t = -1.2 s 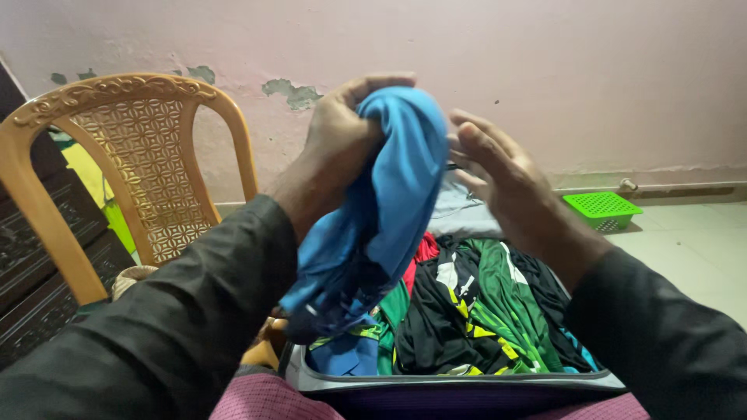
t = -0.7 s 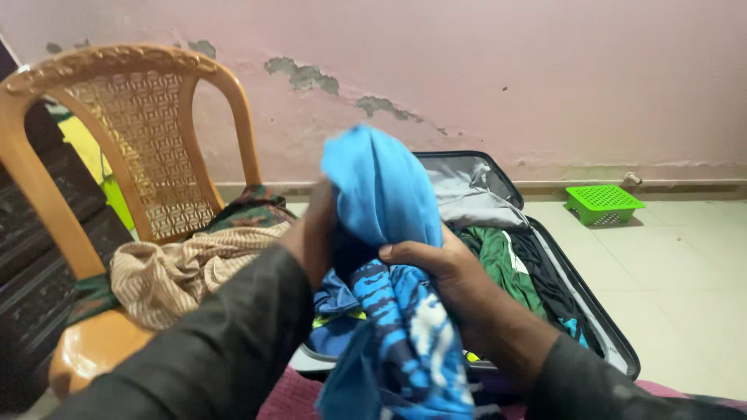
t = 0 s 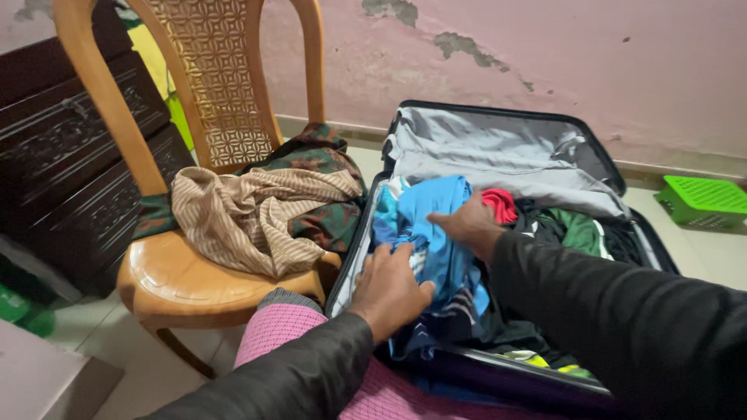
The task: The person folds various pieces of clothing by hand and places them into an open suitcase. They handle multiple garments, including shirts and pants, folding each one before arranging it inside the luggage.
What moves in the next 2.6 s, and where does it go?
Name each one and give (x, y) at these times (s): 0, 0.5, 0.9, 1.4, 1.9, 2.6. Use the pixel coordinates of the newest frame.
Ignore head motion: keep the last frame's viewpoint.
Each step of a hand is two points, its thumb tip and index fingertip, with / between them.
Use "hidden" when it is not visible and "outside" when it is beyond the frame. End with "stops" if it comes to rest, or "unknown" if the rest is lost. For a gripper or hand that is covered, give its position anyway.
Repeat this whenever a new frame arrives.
light blue patterned jersey: (435, 262) (440, 271) (430, 257) (445, 254) (449, 261) (450, 268)
left hand: (431, 286)/(409, 240) (467, 348)/(443, 352) (434, 210)/(429, 191) (452, 216)/(426, 189) (466, 223)/(450, 191) (464, 239)/(451, 204)
right hand: (429, 219)/(478, 186) (427, 227)/(437, 199) (446, 197)/(456, 182) (478, 228)/(496, 200) (537, 234)/(532, 219) (530, 248)/(548, 226)

